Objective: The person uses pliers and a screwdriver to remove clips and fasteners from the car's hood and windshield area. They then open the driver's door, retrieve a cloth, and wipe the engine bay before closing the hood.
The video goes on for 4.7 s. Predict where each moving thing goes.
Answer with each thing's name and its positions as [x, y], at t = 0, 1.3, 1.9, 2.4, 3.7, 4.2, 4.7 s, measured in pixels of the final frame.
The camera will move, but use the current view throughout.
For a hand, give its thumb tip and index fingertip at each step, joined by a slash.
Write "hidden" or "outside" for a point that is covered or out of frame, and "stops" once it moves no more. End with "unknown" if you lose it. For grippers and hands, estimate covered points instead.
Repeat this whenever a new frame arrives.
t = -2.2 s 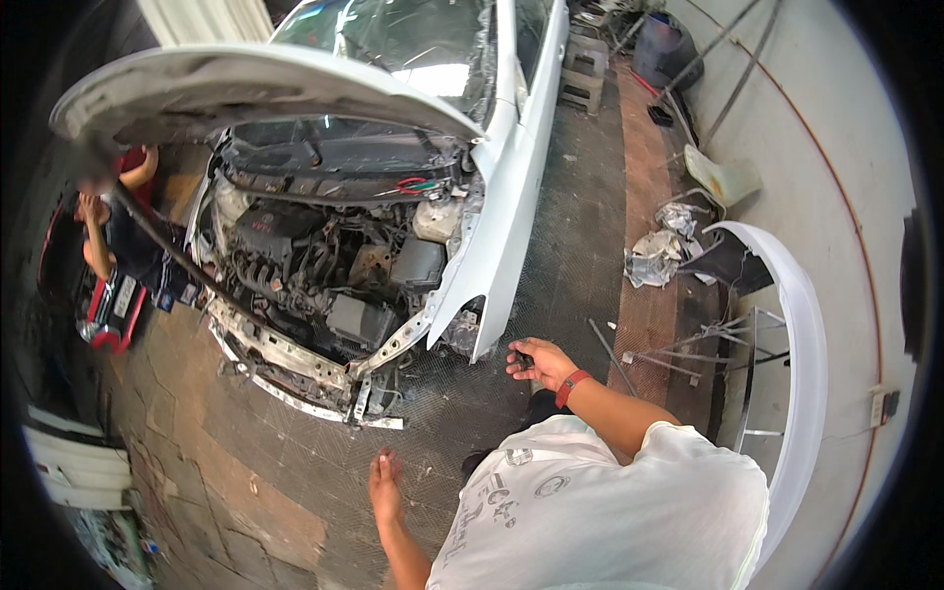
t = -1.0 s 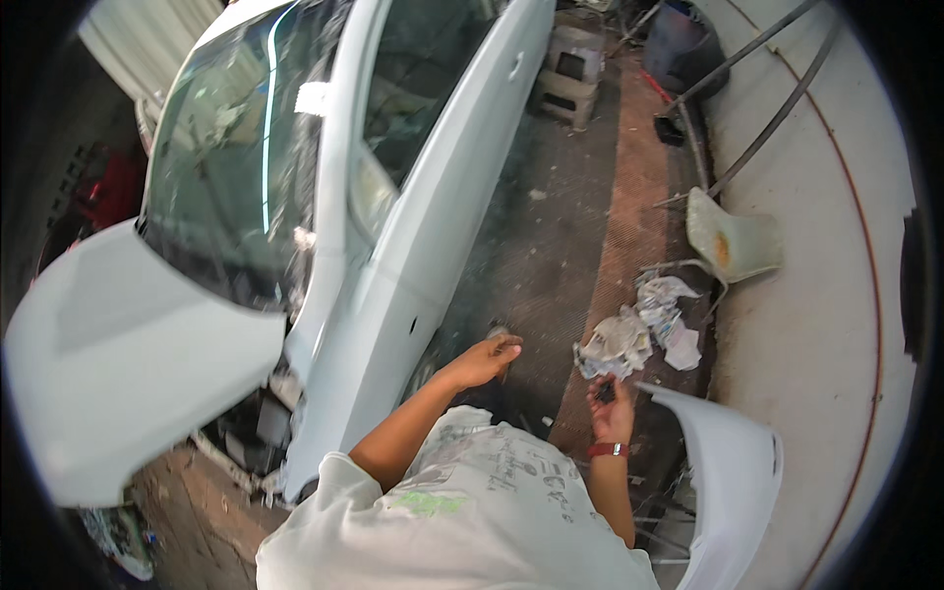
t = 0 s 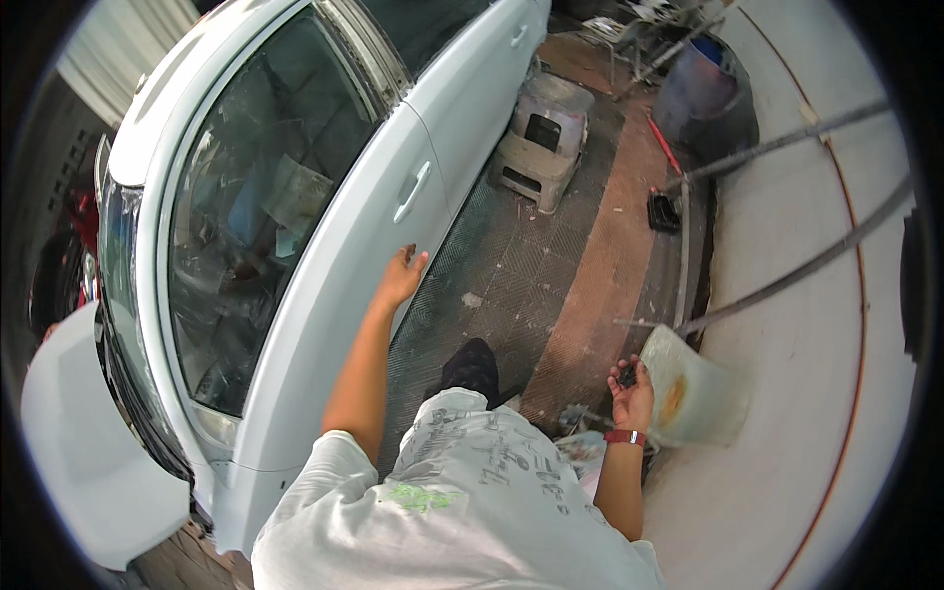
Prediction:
small black plastic parts: [627, 375] [597, 120] [547, 171] [482, 206] [367, 229] hidden hidden
white car door with window: [310, 258] [356, 294] [497, 443] [497, 475] [450, 475] [515, 475] [491, 471]
left hand: [425, 253]/[410, 246] [525, 267]/[491, 263] [646, 332]/[670, 380] [672, 401]/[686, 426] [687, 392]/[711, 398] [679, 366]/[684, 401] [702, 334]/[695, 345]
right hand: [643, 362]/[634, 358] [592, 107]/[587, 114] [534, 165]/[533, 175] [466, 204]/[471, 214] [360, 235]/[362, 232] [541, 201]/[544, 197] [565, 193]/[561, 195]

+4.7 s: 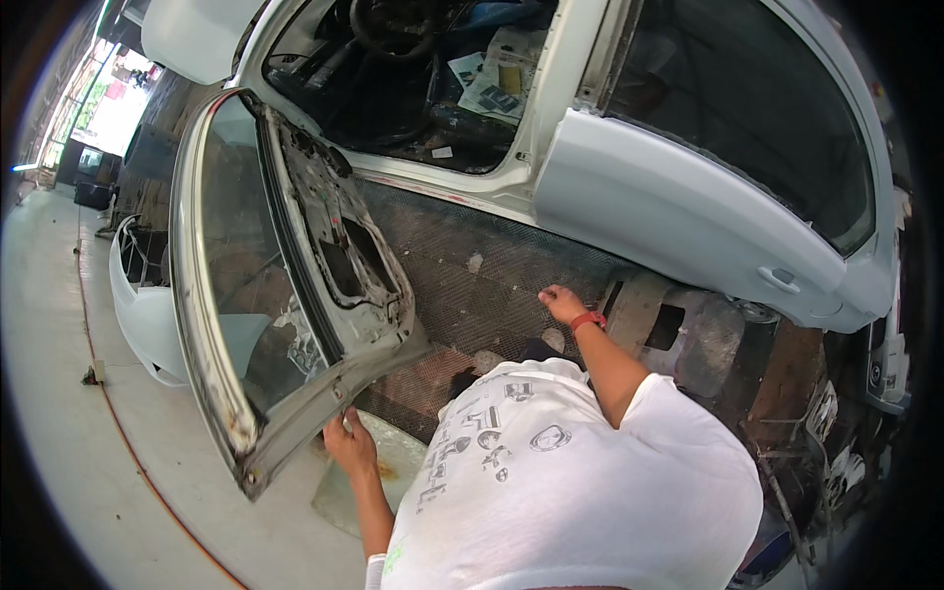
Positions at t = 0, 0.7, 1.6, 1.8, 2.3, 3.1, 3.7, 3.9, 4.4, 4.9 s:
white car door with window: [288, 268] [372, 128] [438, 95] [438, 95] [438, 95] [438, 95] [438, 95] [438, 95] hidden hidden
left hand: [350, 409]/[343, 403] [507, 225]/[489, 243] [358, 378]/[360, 380] [326, 346]/[334, 349] [284, 311]/[295, 314] [202, 233]/[212, 241] [176, 203]/[184, 207] [179, 194]/[184, 201] [179, 135]/[182, 140] [186, 121]/[188, 125]
right hand: [538, 294]/[543, 292] [639, 364]/[646, 364] [527, 316]/[533, 306] [409, 266]/[416, 261] [252, 191]/[257, 188] [186, 146]/[190, 147] [178, 100]/[180, 100] [169, 74]/[173, 71] [167, 60]/[172, 56] [221, 79]/[224, 79]

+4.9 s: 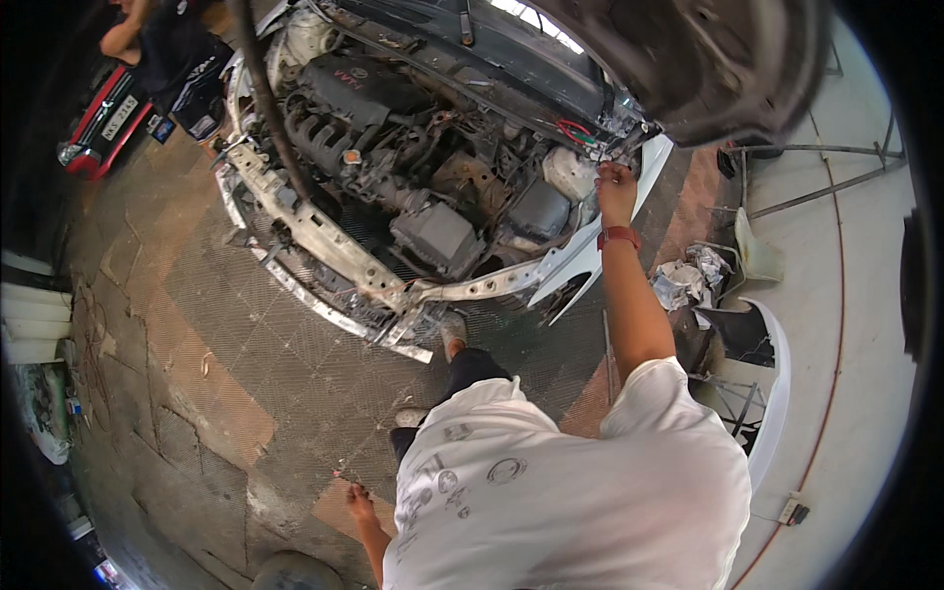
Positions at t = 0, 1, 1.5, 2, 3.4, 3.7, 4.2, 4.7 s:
ratchet wrench with teal handle: [614, 171] [417, 239] [337, 336] [232, 287] [224, 95] [142, 114] [187, 253] [158, 186]
left hand: [352, 481]/[356, 481] [413, 466]/[414, 470] [352, 479]/[357, 479] [261, 489]/[271, 486] [128, 314]/[133, 322] [93, 227]/[97, 234] [113, 200]/[116, 203] [140, 128]/[143, 132]
right hand: [602, 165]/[602, 163] [410, 241]/[406, 233] [334, 344]/[332, 333] [226, 289]/[229, 278] [210, 122]/[217, 121] [157, 111]/[166, 117] [191, 235]/[191, 254] [158, 179]/[160, 193]

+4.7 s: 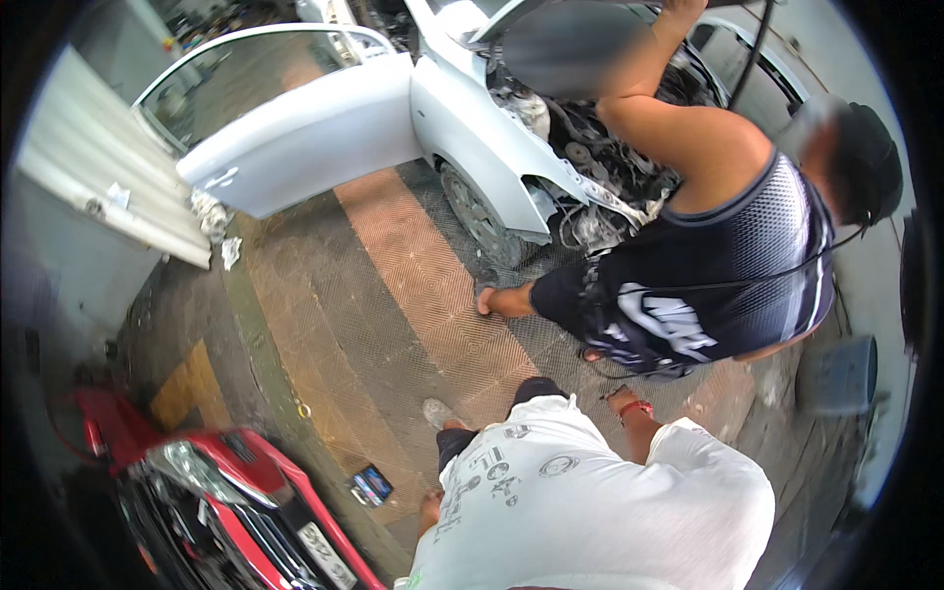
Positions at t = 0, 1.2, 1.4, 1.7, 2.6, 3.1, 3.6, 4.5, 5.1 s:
ratchet wrench with teal handle: [612, 392] [527, 94] [539, 77] [485, 88] [470, 40] [479, 19] [473, 15] [478, 17] [480, 18]
thin black rubber hose: hidden hidden hidden [548, 35] [573, 13] [571, 2] [566, 10] [556, 13] [601, 43]
left hand: [443, 488]/[446, 485] [498, 80]/[495, 84] [519, 71]/[519, 72] [499, 88]/[489, 99] [480, 23]/[472, 29] [492, 3]/[482, 14] stops
right hand: [606, 392]/[619, 390] [553, 71]/[539, 75] [567, 56]/[550, 61] [549, 36]/[541, 45] [554, 12]/[553, 10] outside outside outside [580, 20]/[574, 25]

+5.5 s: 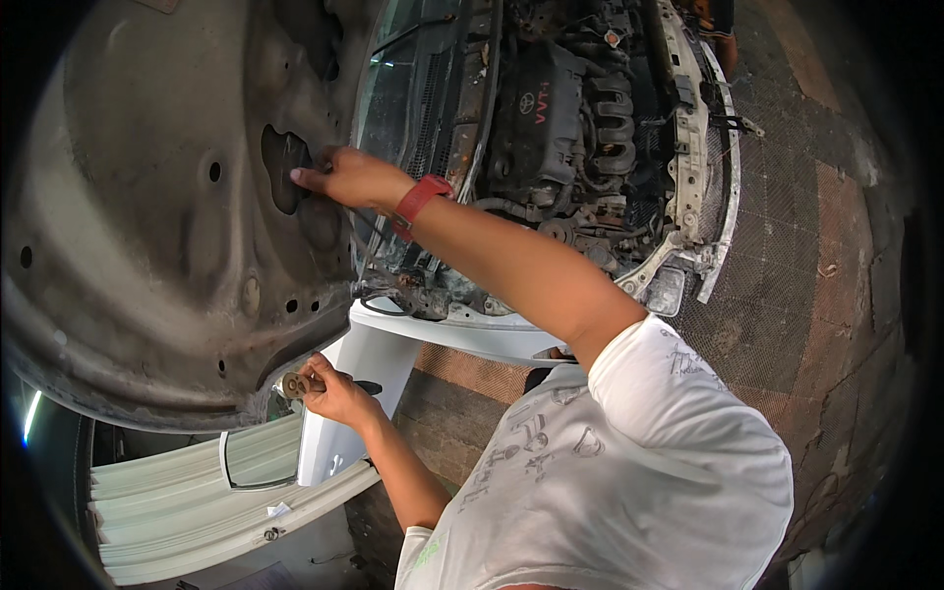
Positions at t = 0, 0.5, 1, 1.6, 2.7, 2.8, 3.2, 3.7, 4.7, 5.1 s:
ratchet wrench with teal handle: [325, 386] [326, 392] [326, 388] [326, 387] [429, 337] [432, 328] [454, 324] [460, 337] [584, 305] [599, 310]
thin black rubber hose: [358, 258] [356, 262] [424, 330] [568, 224] [498, 269] [498, 269] [498, 269] [498, 269] [504, 324] [503, 324]
left hand: [311, 355]/[323, 364] [310, 357]/[324, 367] [309, 355]/[322, 365] [311, 356]/[322, 360] [424, 368]/[412, 345] [406, 349]/[390, 328] [407, 320]/[401, 310] [381, 298]/[384, 294] [361, 298]/[363, 303] [360, 300]/[365, 301]
right hand: [300, 177]/[322, 170] [295, 175]/[303, 177] [379, 294]/[372, 284] [583, 216]/[585, 219] [414, 288]/[415, 302] [422, 277]/[419, 291] [451, 274]/[445, 286] [443, 295]/[447, 303] [571, 309]/[580, 295] [589, 314]/[596, 299]

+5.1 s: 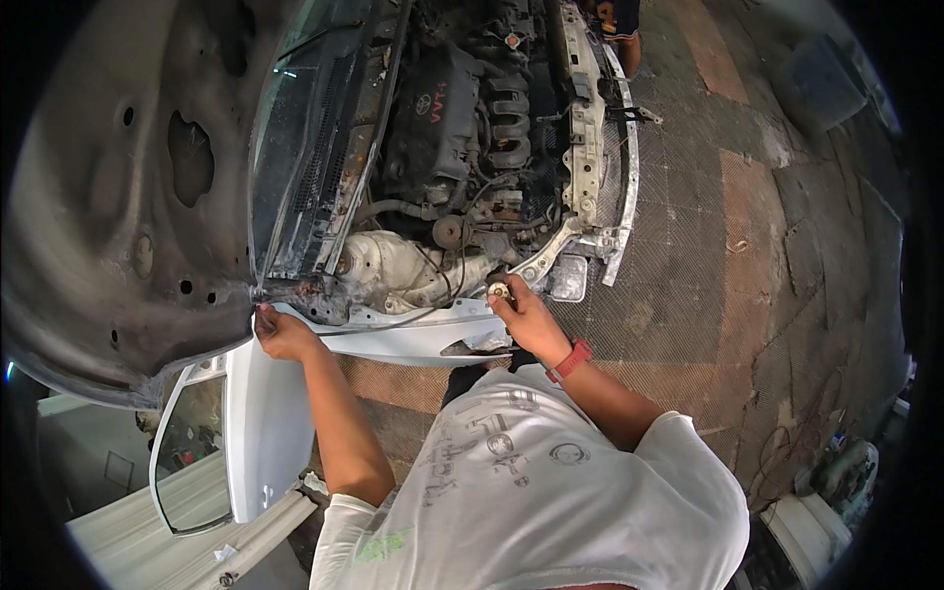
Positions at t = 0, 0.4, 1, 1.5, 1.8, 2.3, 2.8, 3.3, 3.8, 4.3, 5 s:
ratchet wrench with teal handle: [501, 295] [509, 286] [500, 288] [450, 282] [435, 242] [432, 229] [312, 336] [304, 320] [296, 332] [301, 324] [308, 319]
thin black rubber hose: [406, 322] [393, 323] [394, 350] [395, 277] [392, 271] [393, 286] hidden hidden hidden hidden hidden
left hand: [261, 309]/[266, 311] [264, 310]/[268, 306] [290, 348]/[298, 339] [330, 276]/[340, 264] [352, 285]/[360, 280] [353, 284]/[366, 291] [293, 344]/[325, 331] [321, 345]/[297, 327] [308, 374]/[287, 359] [327, 351]/[304, 355] [327, 344]/[306, 341]
right hand: [491, 299]/[497, 286] [500, 290]/[503, 279] [483, 295]/[490, 283] [439, 292]/[453, 269] [434, 251]/[437, 227] [414, 236]/[431, 221] [296, 280]/[301, 288] [290, 281]/[295, 301] [281, 293]/[290, 295] [283, 297]/[296, 290] [292, 304]/[299, 280]

